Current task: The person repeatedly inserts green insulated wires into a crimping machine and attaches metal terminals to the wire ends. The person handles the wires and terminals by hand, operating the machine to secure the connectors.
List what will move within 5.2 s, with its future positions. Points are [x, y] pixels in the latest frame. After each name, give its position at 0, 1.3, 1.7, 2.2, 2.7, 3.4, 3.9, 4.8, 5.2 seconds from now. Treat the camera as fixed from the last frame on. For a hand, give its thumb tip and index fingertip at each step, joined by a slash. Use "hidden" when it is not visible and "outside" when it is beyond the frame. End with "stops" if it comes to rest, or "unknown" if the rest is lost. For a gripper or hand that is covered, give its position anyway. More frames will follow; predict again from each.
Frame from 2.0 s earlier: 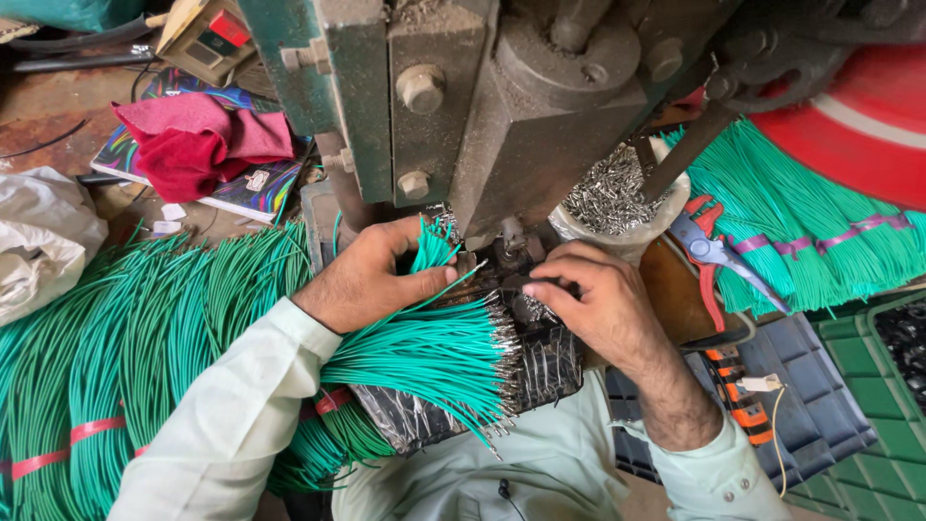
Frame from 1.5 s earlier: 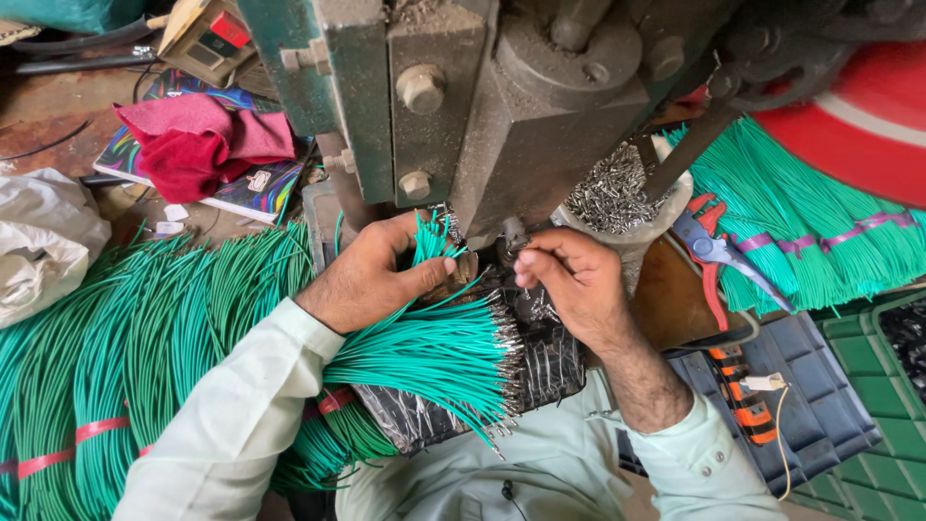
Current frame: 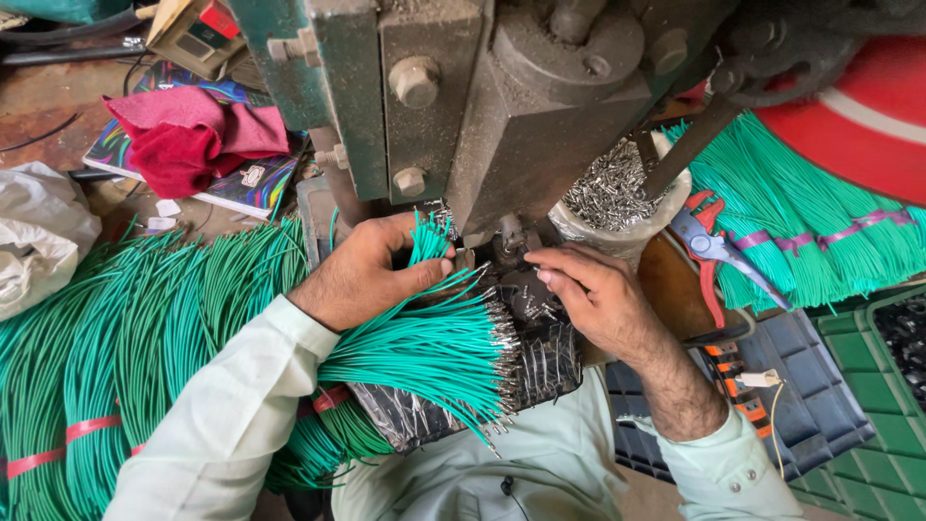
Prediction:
right hand: [548, 277]/[539, 267] [485, 254]/[487, 253] [529, 276]/[519, 268] [523, 290]/[527, 276] [510, 253]/[501, 246] [485, 250]/[492, 252] [532, 289]/[520, 275] [513, 250]/[508, 244] [482, 252]/[485, 252]

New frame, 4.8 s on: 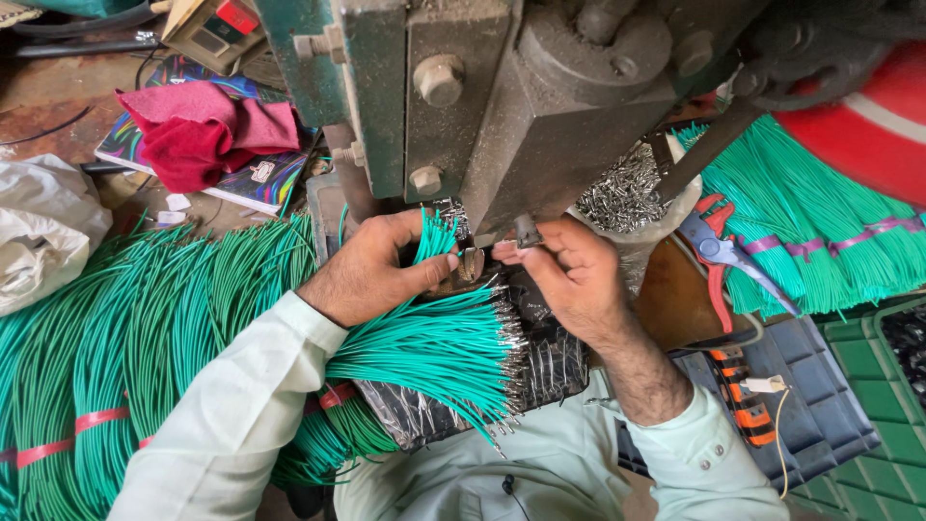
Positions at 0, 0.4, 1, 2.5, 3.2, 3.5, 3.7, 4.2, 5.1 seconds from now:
small metal terminal: hidden hidden hidden hidden hidden [514, 258] [485, 249] [478, 247] [477, 248]
right hand: [523, 251]/[518, 244] [492, 252]/[495, 252] [491, 256]/[492, 252] [495, 249]/[493, 247] [538, 305]/[539, 296] [529, 259]/[519, 250] [508, 256]/[500, 248] [492, 253]/[497, 250] [491, 250]/[493, 250]

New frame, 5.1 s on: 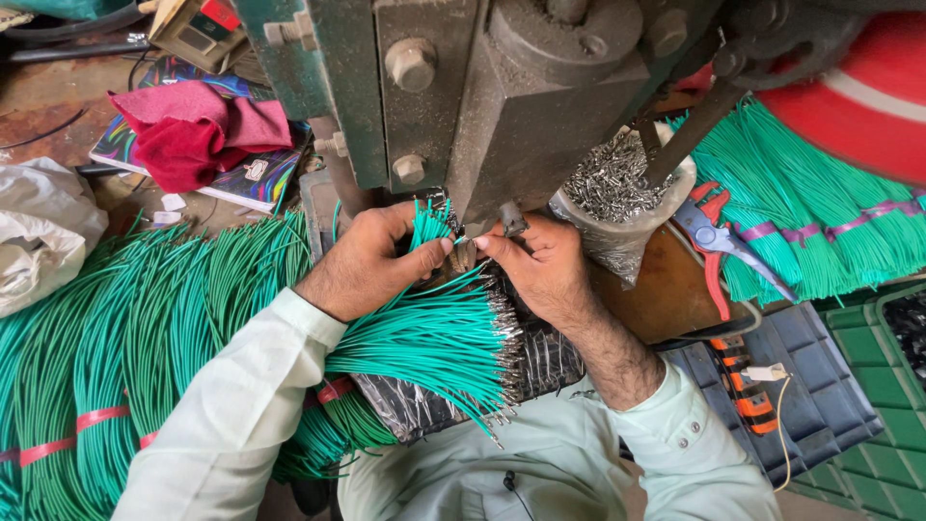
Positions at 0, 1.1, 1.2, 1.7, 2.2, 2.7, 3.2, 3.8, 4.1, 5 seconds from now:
right hand: [484, 241]/[486, 242] [485, 242]/[486, 241] [486, 241]/[487, 242] [485, 242]/[485, 240] [484, 242]/[488, 240] [529, 287]/[526, 279] [492, 240]/[487, 234] [485, 242]/[486, 240] [509, 267]/[499, 258] [505, 243]/[495, 238]

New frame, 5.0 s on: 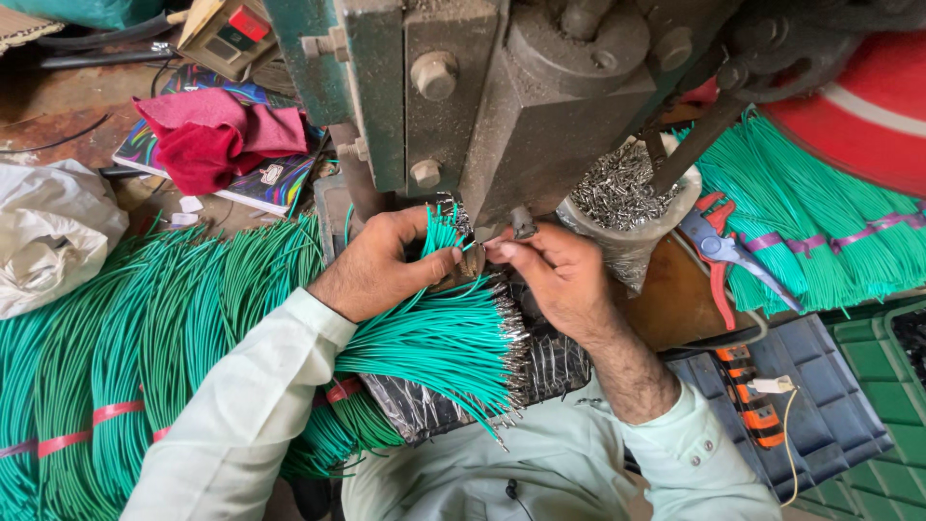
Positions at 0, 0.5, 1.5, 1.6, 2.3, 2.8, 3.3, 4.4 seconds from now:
small metal terminal: hidden hidden [530, 283] [529, 282] [479, 246] hidden hidden hidden
left hand: [454, 259]/[455, 257] [452, 257]/[453, 257] [459, 265]/[463, 259] [458, 265]/[459, 259] [454, 256]/[457, 252] [453, 258]/[452, 255] [462, 280]/[459, 257] [452, 269]/[455, 256]
right hand: [513, 249]/[503, 244] [493, 247]/[490, 246] [538, 289]/[538, 275] [539, 290]/[538, 279] [493, 248]/[495, 246] [496, 247]/[494, 244] [532, 267]/[524, 259] [540, 309]/[534, 300]

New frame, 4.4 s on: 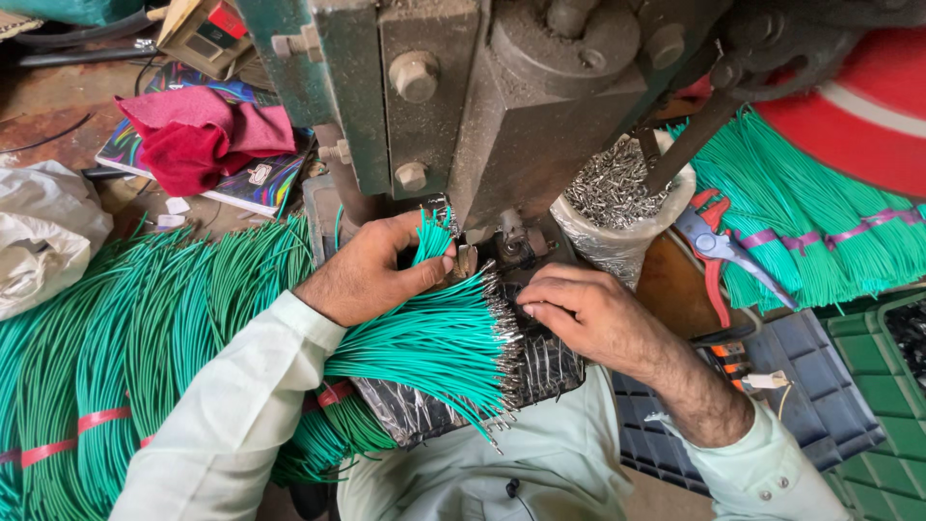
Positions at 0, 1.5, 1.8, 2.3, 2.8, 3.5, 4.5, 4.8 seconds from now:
right hand: [534, 309]/[527, 301] [485, 251]/[484, 246] [485, 250]/[485, 247] [486, 249]/[483, 244] [487, 250]/[483, 243] [484, 248]/[485, 245] [544, 265]/[531, 252] [513, 243]/[505, 236]

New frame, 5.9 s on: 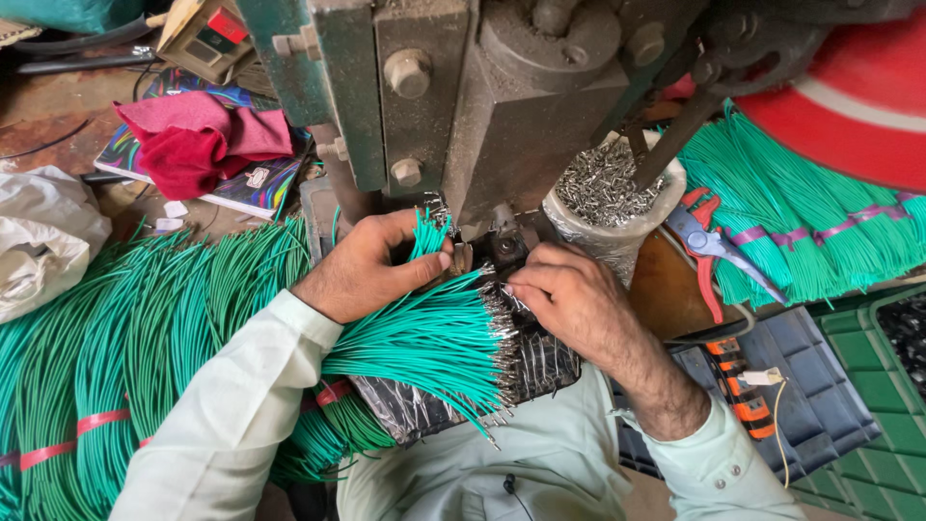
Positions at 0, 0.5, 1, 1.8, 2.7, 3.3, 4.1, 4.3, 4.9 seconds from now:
small metal terminal: hidden [528, 251] [465, 244] hidden hidden hidden hidden hidden hidden
left hand: [444, 265]/[447, 257] [445, 264]/[445, 253] [438, 256]/[441, 250] [447, 280]/[449, 255] [445, 261]/[444, 256] [440, 259]/[442, 255] [443, 257]/[443, 259] [443, 257]/[443, 259] [451, 285]/[447, 254]
right hand: [514, 289]/[514, 280] [543, 253]/[535, 246] [482, 244]/[480, 242] [517, 286]/[507, 277] [527, 287]/[522, 280] [494, 245]/[490, 235] [480, 248]/[478, 242] [481, 249]/[480, 244] [528, 271]/[519, 260]

